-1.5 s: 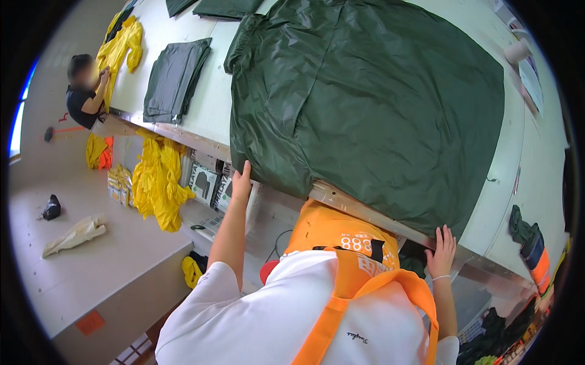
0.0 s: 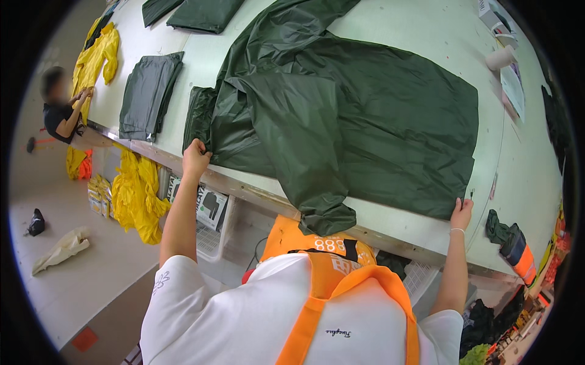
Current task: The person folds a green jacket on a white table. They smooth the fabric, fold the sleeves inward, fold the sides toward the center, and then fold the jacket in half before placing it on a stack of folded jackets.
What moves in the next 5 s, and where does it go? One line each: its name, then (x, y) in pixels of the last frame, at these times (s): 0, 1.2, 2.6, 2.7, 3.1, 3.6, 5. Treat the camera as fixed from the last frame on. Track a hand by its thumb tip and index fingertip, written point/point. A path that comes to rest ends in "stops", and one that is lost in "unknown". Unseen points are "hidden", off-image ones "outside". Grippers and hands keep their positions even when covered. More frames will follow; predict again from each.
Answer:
dark green rain jacket: (343, 128) (361, 123) (360, 120) (361, 121) (363, 120) (344, 122) (330, 143)
left hand: (208, 154)/(200, 150) (316, 150)/(318, 119) unknown
right hand: (461, 197)/(467, 199) (462, 184)/(457, 185) (480, 191)/(471, 188) (480, 188)/(471, 188) (499, 200)/(490, 200) (469, 158)/(469, 168) (428, 211)/(430, 192)

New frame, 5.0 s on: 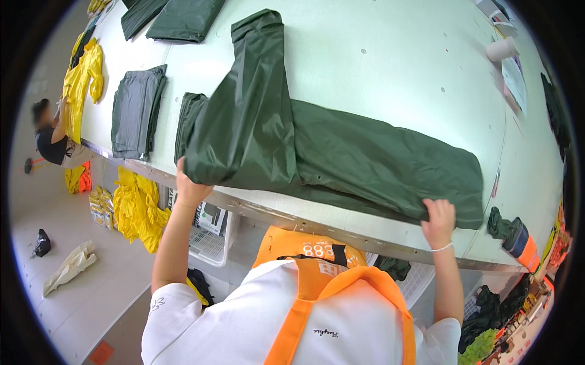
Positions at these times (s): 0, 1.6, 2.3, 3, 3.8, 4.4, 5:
dark green rain jacket: (320, 155) (305, 176) (357, 183) (341, 176) (254, 164) (238, 156) (225, 152)
small metal thread snips: (495, 186) (495, 186) (495, 186) (490, 167) (222, 126) (204, 117) (188, 129)
left hand: (212, 171)/(212, 157) (225, 139)/(219, 130) (248, 137)/(244, 114) (307, 160)/(296, 130) (200, 118)/(200, 120) (200, 119)/(201, 121) (192, 120)/(194, 122)

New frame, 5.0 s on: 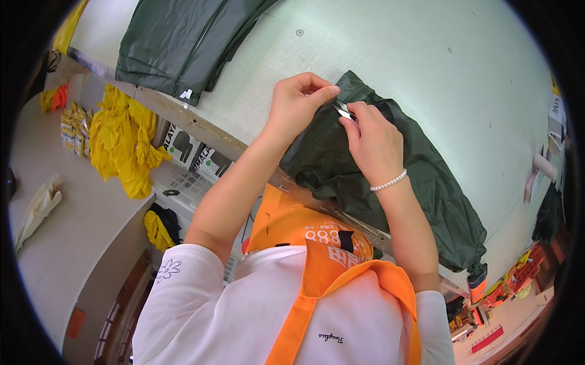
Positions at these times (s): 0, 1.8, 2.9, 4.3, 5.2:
dark green rain jacket: (388, 178) (421, 200) (413, 174) (341, 134) (355, 127)
small metal thread snips: (344, 110) (478, 253) stops
folded dark green garment: outside outside outside outside (440, 184)
left hand: (336, 90)/(331, 91) (440, 245)/(457, 228) (445, 165)/(441, 171) (411, 217)/(433, 178) (406, 189)/(420, 167)
right hand: (345, 119)/(354, 117) (459, 245)/(461, 243) (447, 204)/(461, 194) outside (459, 210)/(452, 201)

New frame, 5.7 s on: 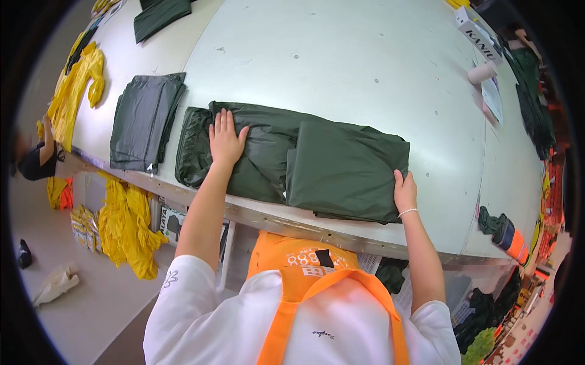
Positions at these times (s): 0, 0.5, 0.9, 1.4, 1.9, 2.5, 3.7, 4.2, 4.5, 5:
dark green rain jacket: (261, 155) (257, 159) (257, 158) (250, 158) (350, 160) (350, 166) (342, 176) (360, 195) (349, 182) (272, 130)
left hand: (247, 124)/(229, 108) (232, 133)/(219, 130) (233, 127)/(211, 112) (190, 184)/(193, 184) (354, 225)/(352, 226) (365, 214)/(360, 206) (352, 222)/(327, 202) (340, 237)/(328, 224) (318, 214)/(307, 200) (300, 189)/(293, 173)
right hand: (396, 171)/(402, 174) (360, 179)/(366, 155) (356, 179)/(361, 156) (340, 188)/(345, 158) (375, 172)/(366, 158) (399, 172)/(403, 169) (374, 166)/(390, 160) (382, 202)/(405, 184) (356, 208)/(362, 184) (278, 166)/(291, 128)

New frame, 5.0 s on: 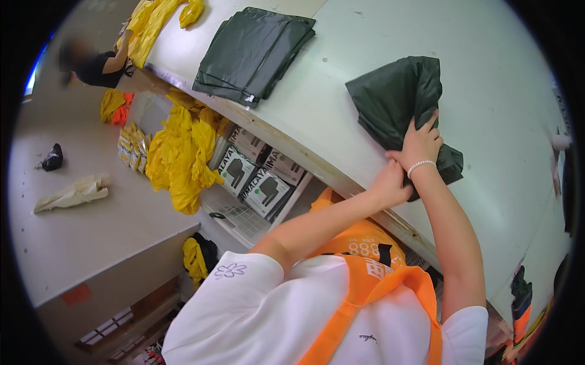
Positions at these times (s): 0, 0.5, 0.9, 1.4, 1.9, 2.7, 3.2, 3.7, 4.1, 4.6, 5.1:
dark green rain jacket: (405, 114) (395, 113) (442, 147) (435, 229) (400, 192) (421, 229) (415, 220) (417, 201) (427, 201) (419, 153) (447, 160)
dark green storage pouch: (253, 55) (257, 53) (333, 77) (408, 118) (430, 130) (426, 149) (398, 123) (470, 154) (470, 161) (441, 109) (443, 106)
left hand: (413, 182)/(409, 164) (286, 81)/(277, 60) (367, 138)/(368, 116) (406, 156)/(407, 152) (382, 136)/(389, 130) (400, 231)/(392, 226) (449, 176)/(449, 169) (383, 174)/(403, 138) (385, 181)/(423, 178) (404, 168)/(409, 153) (426, 178)/(426, 166)
right hand: (397, 151)/(421, 120) (395, 161)/(410, 127) (433, 191)/(449, 163) (413, 276)/(434, 255) (399, 221)/(411, 196) (422, 200)/(436, 193) (407, 193)/(415, 186) (444, 179)/(459, 169) (462, 170)/(474, 162) (431, 144)/(449, 133) (424, 177)/(414, 173)

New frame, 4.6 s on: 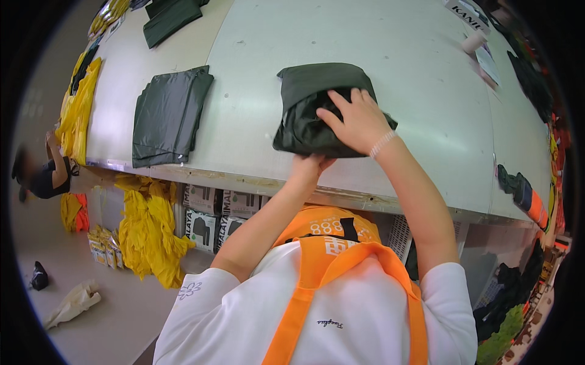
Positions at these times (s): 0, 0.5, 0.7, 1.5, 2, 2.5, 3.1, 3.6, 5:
dark green rain jacket: (324, 128) (356, 119) (355, 118) (373, 111) (375, 121) (388, 121) (387, 148) (387, 148) hidden
dark green storage pouch: (322, 82) (326, 79) (325, 74) (332, 82) (335, 88) (338, 90) (340, 106) (340, 104) (362, 138)
left hand: (322, 147)/(320, 133) (334, 141)/(331, 133) (323, 105)/(328, 94) (332, 119)/(363, 96) (338, 144)/(367, 121) (353, 132)/(377, 120) (355, 162)/(362, 156) (355, 158)/(360, 151) (391, 175)/(405, 159)
right hand: (324, 113)/(340, 96) (344, 145)/(335, 147) (343, 144)/(335, 145) (345, 138)/(334, 141) (350, 151)/(343, 155) (359, 148)/(362, 145) (398, 162)/(399, 160) (363, 177)/(367, 170) (377, 194)/(380, 200)

